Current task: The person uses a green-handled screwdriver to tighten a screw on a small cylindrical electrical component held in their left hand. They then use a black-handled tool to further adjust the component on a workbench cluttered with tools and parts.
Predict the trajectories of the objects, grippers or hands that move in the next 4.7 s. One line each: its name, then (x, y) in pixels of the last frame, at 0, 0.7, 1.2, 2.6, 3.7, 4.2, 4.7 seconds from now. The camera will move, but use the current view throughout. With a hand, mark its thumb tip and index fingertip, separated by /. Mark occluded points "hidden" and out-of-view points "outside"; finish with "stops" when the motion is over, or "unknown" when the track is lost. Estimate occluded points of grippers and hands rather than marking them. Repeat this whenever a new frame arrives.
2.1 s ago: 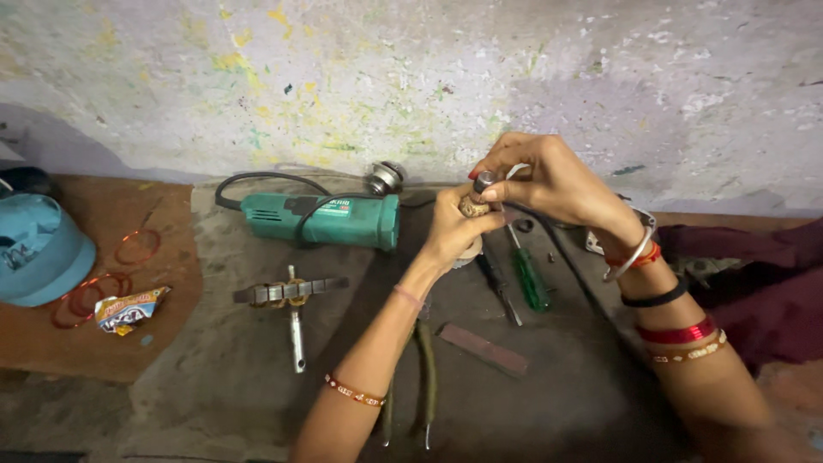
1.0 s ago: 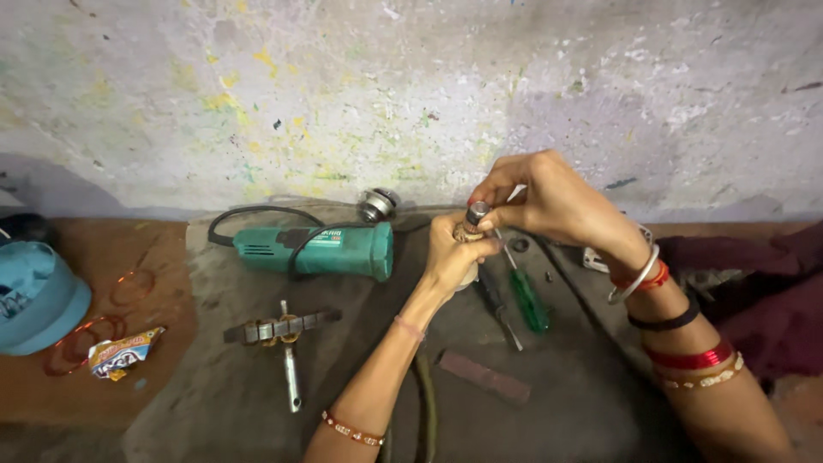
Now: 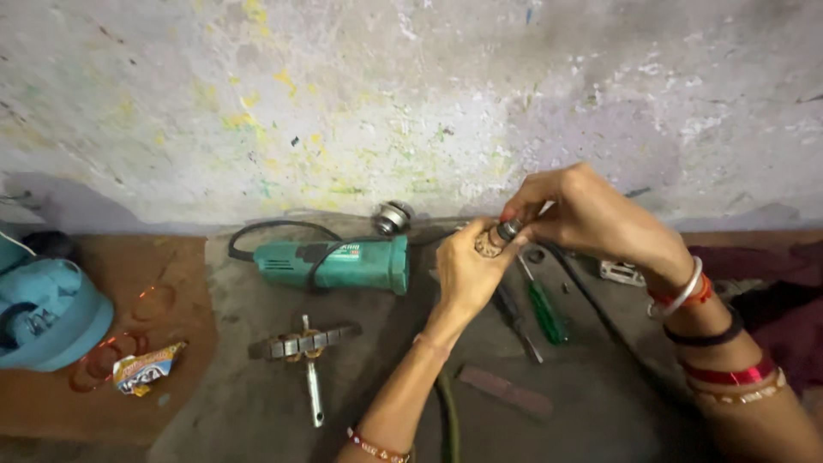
left hand: (524, 238)/(502, 225) (512, 232)/(506, 230) (514, 259)/(502, 214) (510, 259)/(504, 215) (518, 257)/(498, 231) (513, 238)/(494, 216) (502, 236)/(492, 218)
right hand: (518, 237)/(506, 216) (513, 210)/(515, 192) (541, 214)/(523, 194) (539, 234)/(520, 218) (517, 231)/(515, 215) (508, 210)/(500, 190) (494, 214)/(494, 197)

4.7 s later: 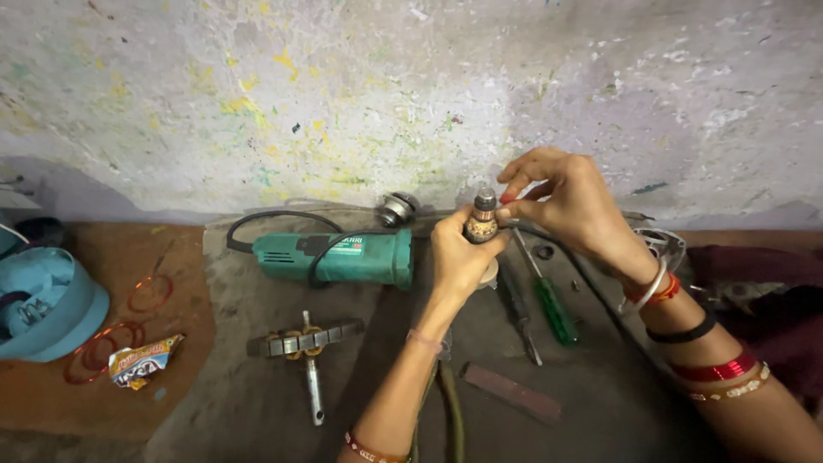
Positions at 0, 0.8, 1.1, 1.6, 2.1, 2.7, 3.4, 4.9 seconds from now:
cylindrical motor armature: (481, 233) (482, 236) (485, 240) (477, 243) (470, 231) (482, 240) (473, 277) (475, 268)
black-handled screwdriver: (519, 316) (519, 316) (519, 316) (519, 316) (519, 316) (581, 241) (577, 244) (571, 268)
left hand: (509, 232)/(500, 213) (502, 246)/(505, 228) (507, 247)/(507, 232) (485, 223)/(494, 209) (475, 208)/(479, 192) (503, 224)/(496, 212) (512, 293)/(502, 271) (502, 276)/(501, 257)
right hand: (501, 209)/(501, 191) (496, 217)/(504, 200) (501, 222)/(488, 192) (538, 254)/(516, 248) (496, 299)/(542, 284) (588, 207)/(584, 228) (560, 227)/(568, 229) (541, 259)/(548, 250)

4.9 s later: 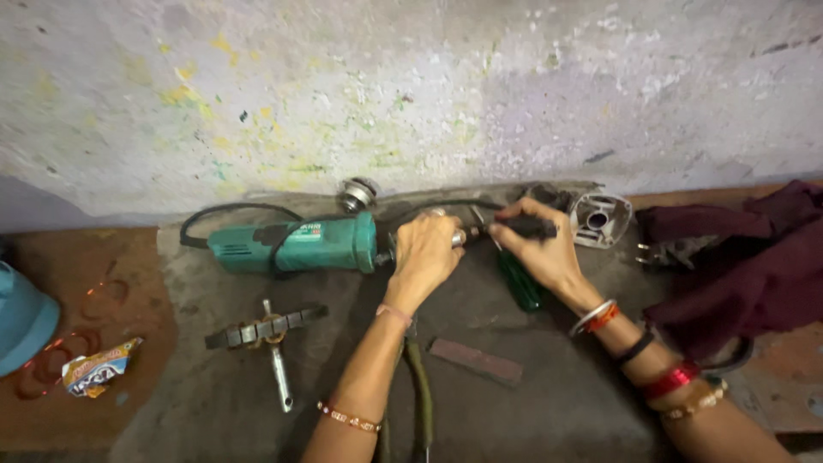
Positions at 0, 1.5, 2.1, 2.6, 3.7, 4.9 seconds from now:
left hand: (463, 249)/(460, 230) (466, 249)/(466, 228) (464, 253)/(461, 232) (456, 241)/(445, 223) (449, 257)/(443, 236) (462, 254)/(451, 226)

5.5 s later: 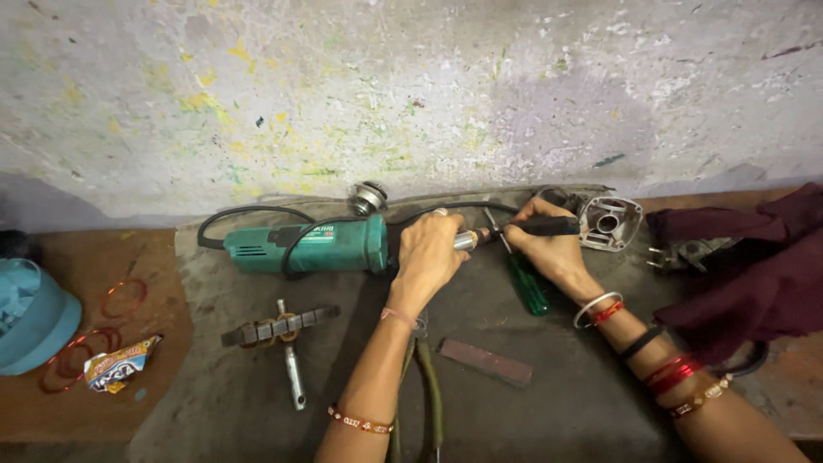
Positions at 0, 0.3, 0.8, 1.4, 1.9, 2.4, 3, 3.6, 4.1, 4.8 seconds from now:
black-handled screwdriver: (532, 226) (531, 230) (527, 229) (525, 227) (518, 234) (533, 228) stops
right hand: (511, 229)/(518, 227) (508, 231)/(515, 231) (503, 231)/(515, 229) (503, 230)/(514, 227) (496, 236)/(509, 230) (510, 228)/(519, 226) (500, 233)/(510, 230) stops

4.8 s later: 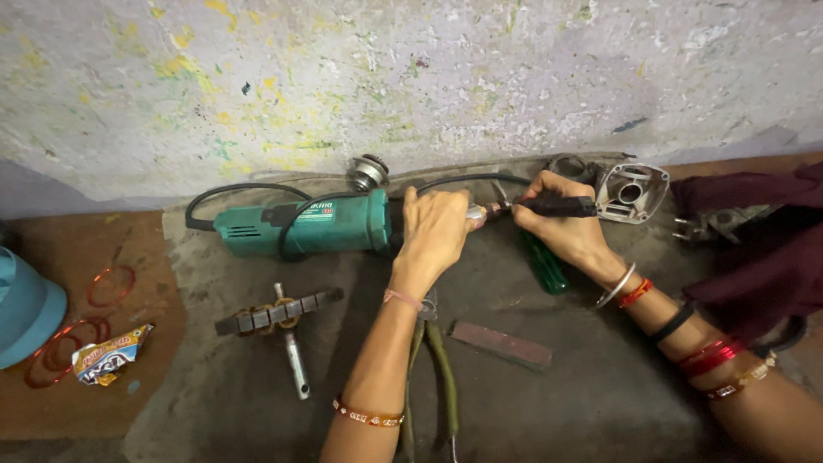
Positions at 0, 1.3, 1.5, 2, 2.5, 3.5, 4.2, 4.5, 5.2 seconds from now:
black-handled screwdriver: (547, 205) (538, 208) (536, 208) (539, 205) (541, 202) (529, 204) (537, 206) (546, 198) (543, 200)
left hand: (477, 221)/(464, 213) (479, 226)/(464, 203) (478, 223)/(464, 201) (476, 222)/(465, 197) (477, 223)/(467, 201) (476, 219)/(471, 203) (485, 220)/(475, 205) (484, 224)/(471, 192) (479, 225)/(471, 205)

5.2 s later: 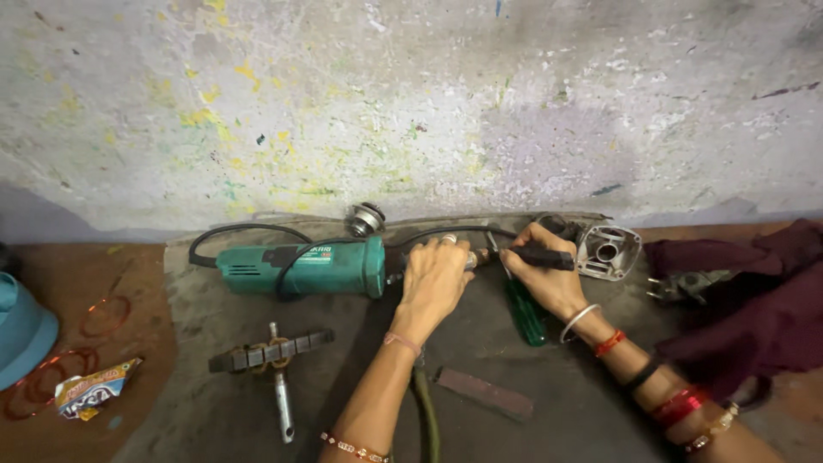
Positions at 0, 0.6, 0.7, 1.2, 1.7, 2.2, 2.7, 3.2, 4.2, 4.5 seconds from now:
left hand: (469, 276)/(462, 257) (476, 274)/(474, 243) (472, 277)/(470, 259) stops

